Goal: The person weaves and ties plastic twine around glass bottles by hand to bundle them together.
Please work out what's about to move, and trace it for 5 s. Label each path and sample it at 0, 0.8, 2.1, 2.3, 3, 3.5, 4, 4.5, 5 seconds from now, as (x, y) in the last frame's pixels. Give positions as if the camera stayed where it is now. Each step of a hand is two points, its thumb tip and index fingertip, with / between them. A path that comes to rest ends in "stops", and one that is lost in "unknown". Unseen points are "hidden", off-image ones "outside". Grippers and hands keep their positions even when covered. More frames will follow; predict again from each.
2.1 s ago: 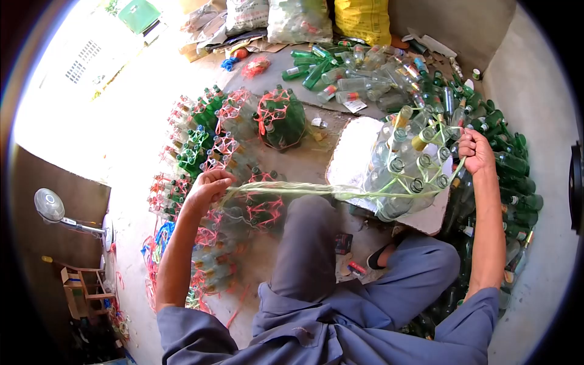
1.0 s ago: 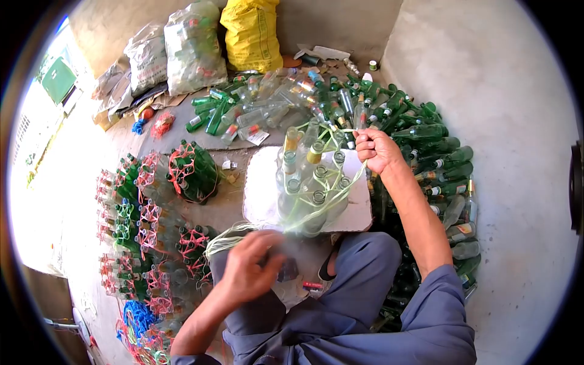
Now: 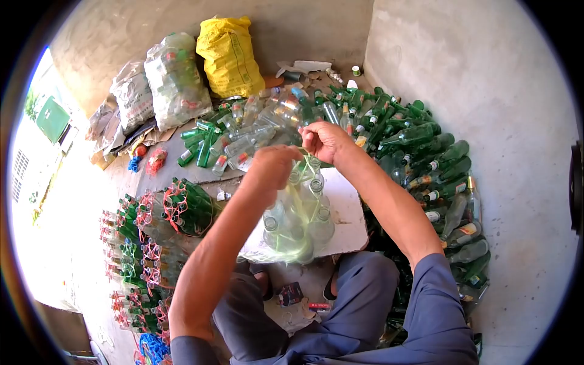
light green plastic twine: (299, 187) (279, 182) (266, 192) (256, 209) (254, 221) (260, 223) (264, 225) (274, 265) (261, 285)
left hand: (298, 152)/(301, 161) (246, 102)/(251, 108) (210, 110)/(212, 118) (193, 158)/(197, 168) (203, 213)/(206, 221) (218, 223)/(222, 229) (230, 233)/(233, 239) (244, 255)/(247, 260) (261, 292)/(265, 295)
right hand: (304, 127)/(301, 128) (291, 180)/(305, 147) (289, 178)/(305, 163) (287, 178)/(304, 163) (287, 178)/(303, 160) (274, 212)/(279, 202) (277, 210)/(276, 207) (300, 280)/(296, 282) (298, 305)/(294, 310)

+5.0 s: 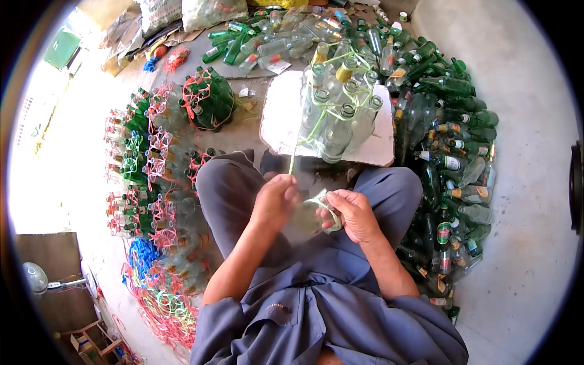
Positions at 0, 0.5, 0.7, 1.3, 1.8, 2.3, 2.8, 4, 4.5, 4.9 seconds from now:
light green plastic twine: (292, 166) (295, 173) (294, 173) (295, 176) (300, 178) stops
left hand: (288, 175)/(292, 180) (291, 180)/(297, 186) (291, 184)/(297, 189) (293, 186)/(297, 194) (298, 187)/(303, 194) stops
right hand: (331, 194)/(323, 201) (322, 195)/(314, 196) (321, 200)/(313, 195) (320, 206)/(314, 198) (310, 215)/(308, 207) (306, 215)/(308, 210) (313, 204)/(313, 204) stops

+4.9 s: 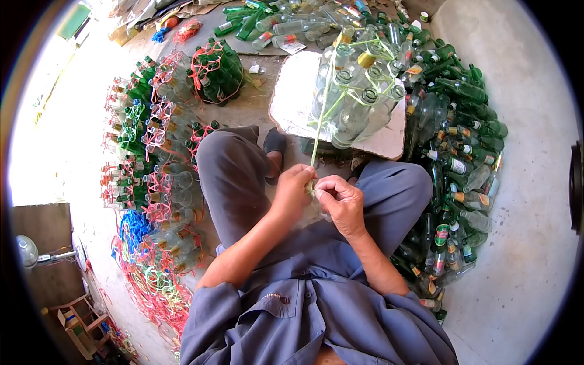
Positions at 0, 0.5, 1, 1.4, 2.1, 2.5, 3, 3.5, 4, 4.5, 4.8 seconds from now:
light green plastic twine: (314, 159) (317, 162) (318, 165) (318, 165) (316, 166) (312, 166) (312, 166) (316, 168) stops
left hand: (310, 167)/(313, 177) (308, 176)/(308, 171) (309, 185)/(312, 187) (310, 188)/(310, 190) (305, 184)/(306, 187) (302, 183)/(305, 187) (303, 184)/(305, 188) (304, 188)/(306, 191) (313, 197)/(313, 198) stops
right hand: (319, 192)/(320, 192) (323, 186)/(322, 187) (320, 189)/(319, 191) (318, 195)/(318, 194) (323, 191)/(322, 193) (321, 195)/(315, 185) (316, 207)/(314, 207) (319, 212)/(319, 213) (326, 210)/(321, 210) (318, 202)/(313, 206) (316, 200)/(312, 208)

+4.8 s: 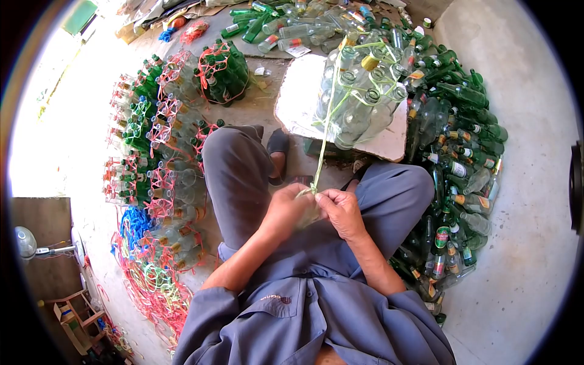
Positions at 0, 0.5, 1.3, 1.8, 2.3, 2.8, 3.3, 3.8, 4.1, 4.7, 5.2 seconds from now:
light green plastic twine: (319, 167) (320, 166) (322, 167) (324, 164) (319, 159) (316, 157) (314, 157) (313, 156) (311, 155) (314, 157) (309, 148)
left hand: (314, 194)/(312, 196) (311, 192)/(311, 194) (318, 197)/(315, 196) (321, 169)/(323, 177) (319, 165)/(319, 175) (317, 166)/(317, 174) (315, 164)/(315, 174) (315, 161)/(315, 171) (312, 161)/(313, 171) (316, 162)/(318, 168) (309, 152)/(312, 161)
right hand: (319, 196)/(315, 205) (322, 194)/(320, 198) (321, 204)/(320, 207) (320, 206)/(318, 209) (322, 205)/(322, 210) (326, 204)/(325, 211) (323, 209)/(325, 216) (323, 212)/(324, 220) unknown

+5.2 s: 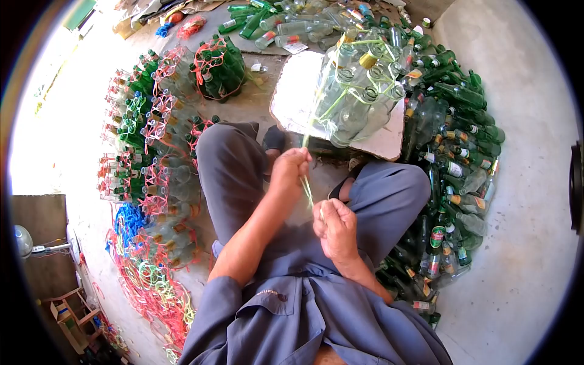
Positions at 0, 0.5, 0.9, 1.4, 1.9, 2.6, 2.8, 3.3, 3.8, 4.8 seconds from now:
light green plastic twine: (305, 146) (305, 145) (293, 141) (307, 154) (337, 161) (335, 161) (336, 162) (332, 163) (322, 165) (320, 165)
left hand: (305, 150)/(307, 159) (305, 146)/(306, 154) (291, 146)/(296, 153) (304, 160)/(308, 165) (307, 192)/(307, 189) (300, 198)/(300, 196) (305, 200)/(308, 201) (313, 197)/(311, 200) (308, 192)/(306, 197) (309, 201)/(305, 202)
right hand: (325, 203)/(321, 215) (320, 222)/(316, 233) (302, 272)/(302, 267) (306, 194)/(307, 199) (334, 183)/(332, 190) (334, 183)/(333, 189) (334, 185)/(333, 192) (330, 187)/(327, 194) (317, 201)/(316, 201) (320, 197)/(316, 200)

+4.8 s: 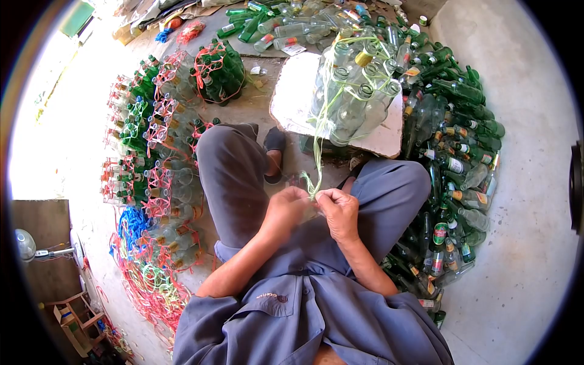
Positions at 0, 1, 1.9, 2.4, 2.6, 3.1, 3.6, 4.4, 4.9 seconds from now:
right hand: (320, 195)/(316, 197) (319, 196)/(317, 197) (316, 198)/(316, 198) (321, 194)/(320, 195) (321, 197)/(320, 197) (318, 196)/(315, 196) (318, 198)/(313, 196) (319, 195)/(317, 196) (306, 198)/(307, 204)

